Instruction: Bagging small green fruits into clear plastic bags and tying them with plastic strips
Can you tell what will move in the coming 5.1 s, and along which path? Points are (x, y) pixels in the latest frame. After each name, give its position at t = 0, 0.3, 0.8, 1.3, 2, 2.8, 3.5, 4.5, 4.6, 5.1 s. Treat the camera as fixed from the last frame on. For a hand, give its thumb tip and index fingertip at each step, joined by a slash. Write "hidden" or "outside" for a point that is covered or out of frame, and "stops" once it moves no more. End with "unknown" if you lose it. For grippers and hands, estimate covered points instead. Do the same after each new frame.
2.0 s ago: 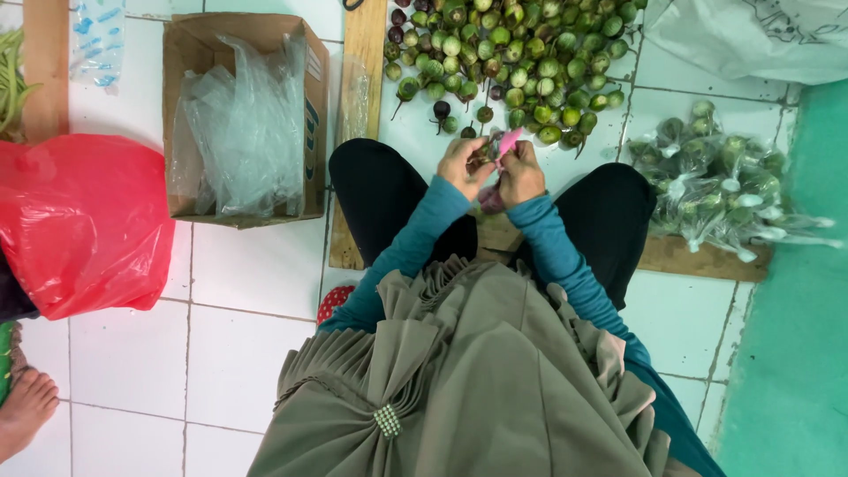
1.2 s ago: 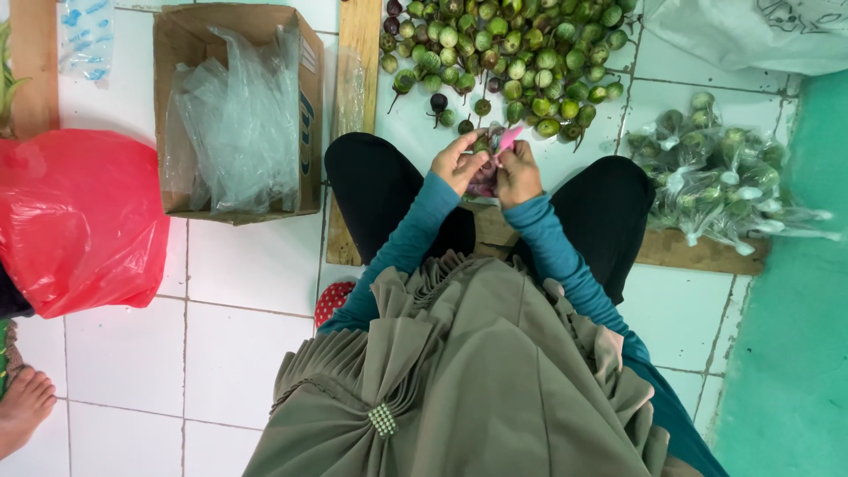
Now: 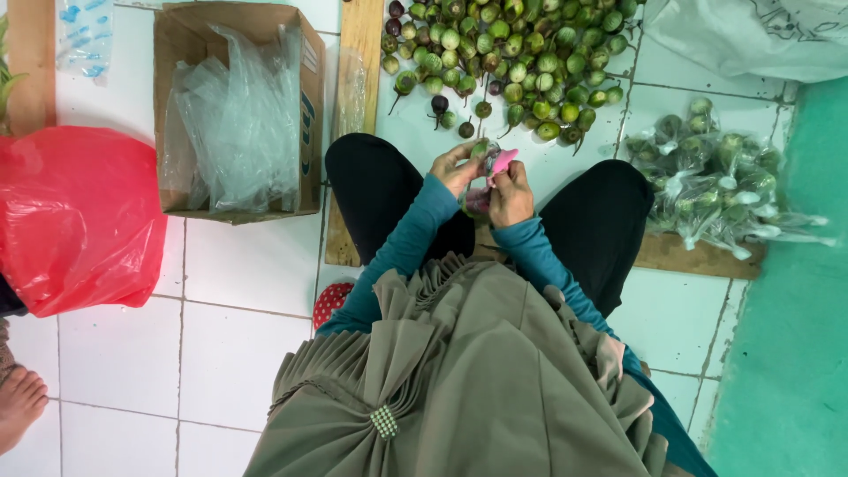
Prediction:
pink patterned cloth: (493, 176) (497, 163) (504, 168) (502, 170) (497, 177) (489, 182) (491, 162) (468, 178) (464, 180) (460, 195)
small pale green fruit: (480, 150) (479, 149) (485, 156) (486, 154) (486, 153) (475, 149) (475, 176) (458, 178) (452, 178) (456, 168)
left hand: (489, 154)/(487, 141) (492, 157)/(488, 139) (495, 159)/(490, 138) (498, 161)/(494, 141) (495, 163)/(487, 141) (467, 143)/(473, 132) (479, 172)/(469, 138) (460, 169)/(443, 149) (454, 168)/(439, 148) (337, 123)/(341, 116)
right hand: (501, 175)/(491, 177) (504, 166)/(496, 170) (508, 171)/(499, 172) (511, 171)/(501, 173) (509, 164)/(499, 169) (489, 172)/(494, 172) (491, 169)/(490, 158) (454, 187)/(473, 179) (448, 188)/(469, 178) (451, 173)/(469, 177)

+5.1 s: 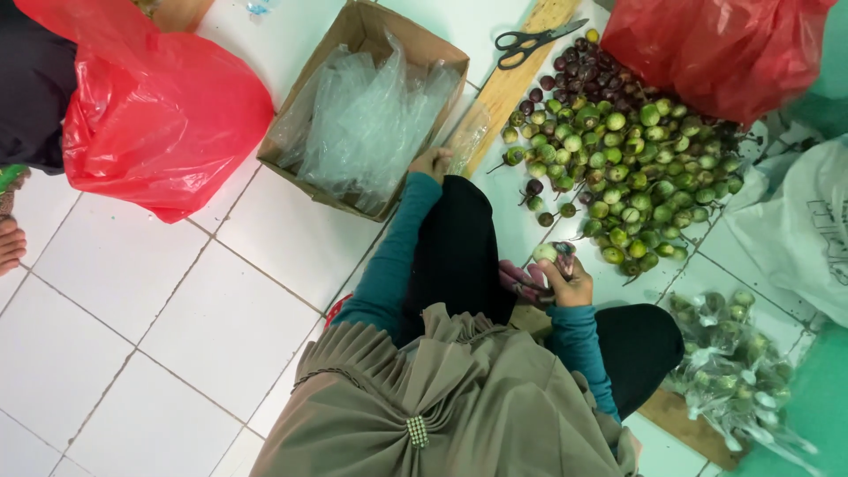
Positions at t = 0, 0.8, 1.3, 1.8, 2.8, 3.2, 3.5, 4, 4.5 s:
pink patterned cloth: (537, 277) (540, 281) (538, 284) (546, 295) (565, 330) (553, 327) (568, 313) (586, 325) (583, 318)
small pale green fruit: (545, 253) (553, 262) (551, 264) (562, 269) (560, 290) (557, 299) (571, 293) hidden hidden
clear plastic bag: (465, 140) (455, 156) (448, 161) (431, 182) (558, 292) (559, 303) (565, 285) (488, 181) (493, 164)
left hand: (446, 160)/(452, 156) (436, 202)/(436, 186) (420, 216)/(423, 207) (441, 208)/(439, 206) (559, 276)/(565, 272) (562, 287)/(564, 285) (552, 261)/(555, 259) (468, 157)/(470, 151) (526, 184)/(539, 176)
right hand: (539, 256)/(551, 266) (546, 259)/(557, 278) (544, 262)/(555, 281) (568, 277)/(569, 278) (571, 288)/(581, 322) (565, 289)/(574, 310) (586, 283)/(591, 308) (594, 303)/(607, 298) (605, 299)/(606, 307)

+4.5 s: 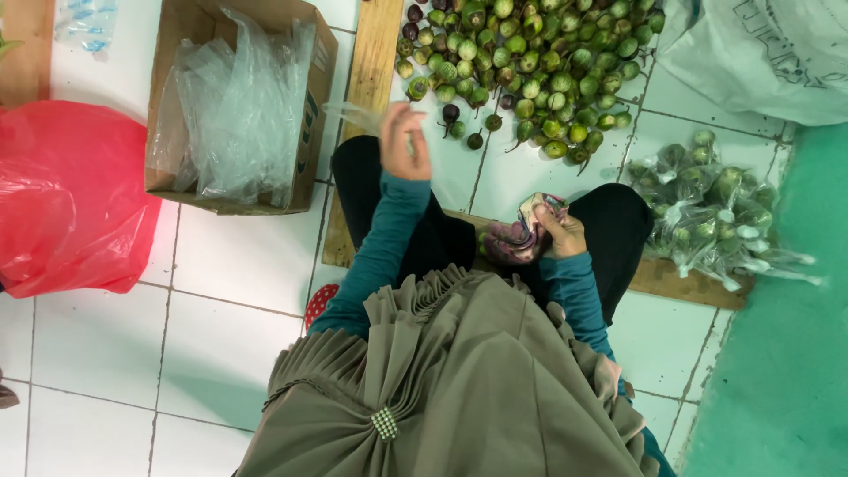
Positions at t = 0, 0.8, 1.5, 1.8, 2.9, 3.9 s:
pink patterned cloth: (523, 232) (526, 239) (532, 222) (513, 215) (501, 198) (505, 202)
green fruit with long stem: (416, 89) (421, 93) (473, 175) (492, 190) (482, 188) (491, 194)
left hand: (410, 122)/(417, 109) (429, 105)/(421, 77) (468, 175)/(466, 157) (493, 197)/(490, 172) (486, 192)/(483, 170) (497, 199)/(495, 177)
right hand: (538, 205)/(542, 213) (547, 212)/(547, 231) (527, 220)/(539, 199) (507, 225)/(505, 222) (500, 213)/(497, 211) (508, 209)/(501, 197)

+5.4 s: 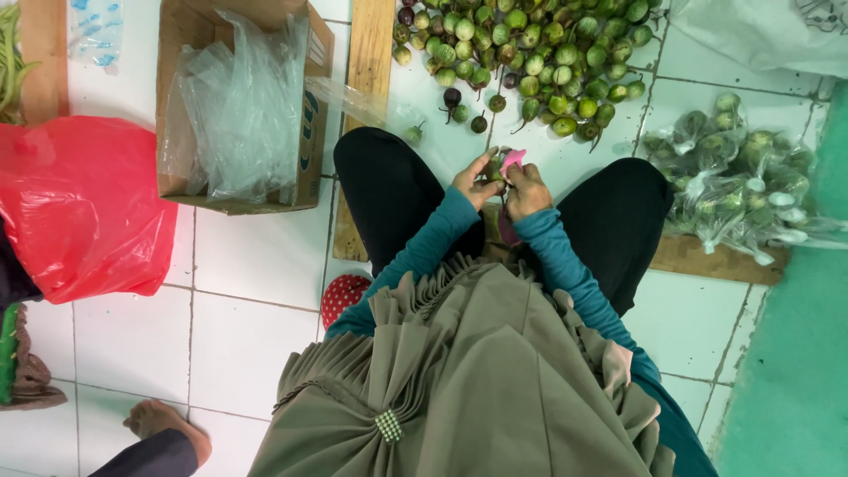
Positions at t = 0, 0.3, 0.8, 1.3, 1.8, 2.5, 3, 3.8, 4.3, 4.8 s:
pink patterned cloth: (511, 175) (509, 177) (509, 180) (512, 177) (504, 171) (499, 170) (499, 169) (509, 203) (515, 195) (503, 196)
green fruit with long stem: (493, 168) (489, 169) (492, 176) (497, 172) (492, 164) (482, 176) (483, 177) (499, 174) (516, 166) (482, 171)
left hand: (504, 181)/(492, 147) (502, 180)/(485, 151) (505, 186)/(492, 155) (504, 185)/(493, 153) (496, 180)/(493, 143) (500, 187)/(491, 162) (492, 191)/(487, 165) (491, 185)/(495, 146) (495, 188)/(492, 171) (484, 169)/(478, 149)
right hand: (517, 186)/(506, 170) (514, 191)/(504, 178) (514, 188)/(503, 178) (517, 184)/(508, 169) (508, 193)/(500, 181) (510, 189)/(496, 177) (510, 187)/(495, 178) (508, 184)/(515, 183) (520, 168)/(528, 177) (507, 192)/(510, 182)

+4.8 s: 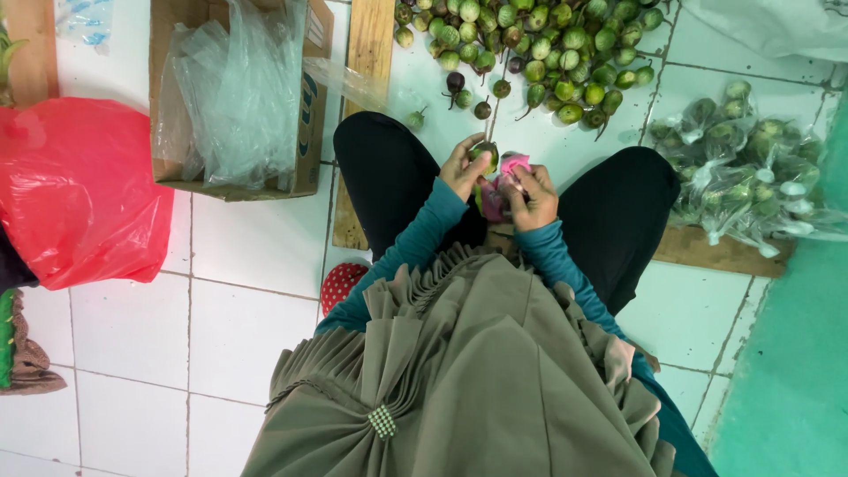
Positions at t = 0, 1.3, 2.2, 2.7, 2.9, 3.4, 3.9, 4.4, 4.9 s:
pink patterned cloth: (505, 183) (515, 173) (507, 182) (512, 196) (513, 196) (517, 184) (489, 149) (489, 155) (483, 168)
clear plastic bag: (364, 90) (364, 90) (364, 90) (370, 94) (372, 88) (451, 118) (462, 156) (471, 152) (464, 149)
green fruit with long stem: (484, 156) (480, 168) (484, 183) (503, 190) (505, 193) (507, 159) (475, 128) (473, 135) (464, 136)
left hand: (486, 155)/(480, 134) (492, 179)/(485, 151) (481, 162)/(487, 173) (317, 72)/(318, 90) (329, 78)/(338, 90) (446, 121)/(442, 117) (454, 140)/(453, 134) (457, 144)/(453, 139) (446, 145)/(446, 141)
right hand: (509, 179)/(512, 168) (517, 178)/(511, 167) (495, 170)/(506, 168) (516, 179)/(527, 181) (516, 181)/(529, 183) (519, 152)/(529, 151) (483, 124)/(502, 129) (485, 126)/(498, 124) (480, 140)/(490, 149)

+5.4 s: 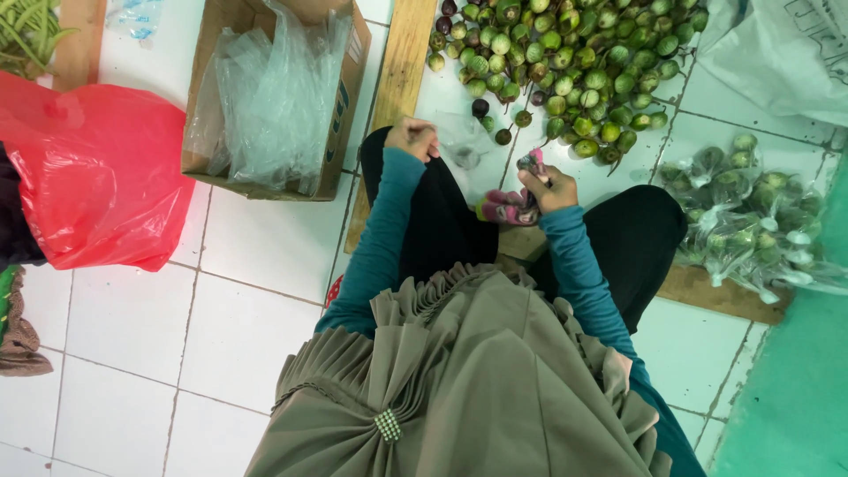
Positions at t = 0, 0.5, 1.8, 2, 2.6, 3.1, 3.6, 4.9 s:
pink patterned cloth: (517, 197) (522, 221) (563, 209) (558, 174) (532, 191) (535, 208) (529, 211) (526, 208)
small pale green fruit: (466, 156) (451, 137) stops
clear plastic bag: (458, 139) (415, 106) (407, 102) stops
green fruit with long stem: (453, 150) (435, 126) (426, 125) stops
small round green fruit: hidden hidden (551, 148) (540, 166) (517, 195) (500, 196) (490, 187) (497, 195)
left hand: (435, 133)/(434, 130) (413, 103)/(413, 95) (542, 137)/(540, 144) (540, 160)/(535, 160) (525, 197)/(516, 183) (509, 197)/(502, 182) (504, 192)/(497, 174) (498, 191)/(497, 179)
right hand: (519, 171)/(529, 179) (538, 204)/(547, 210) (573, 193)/(583, 200) (540, 177)/(557, 172) (528, 204)/(530, 189) (512, 211)/(513, 193) (502, 213)/(504, 195) (509, 203)/(506, 204)

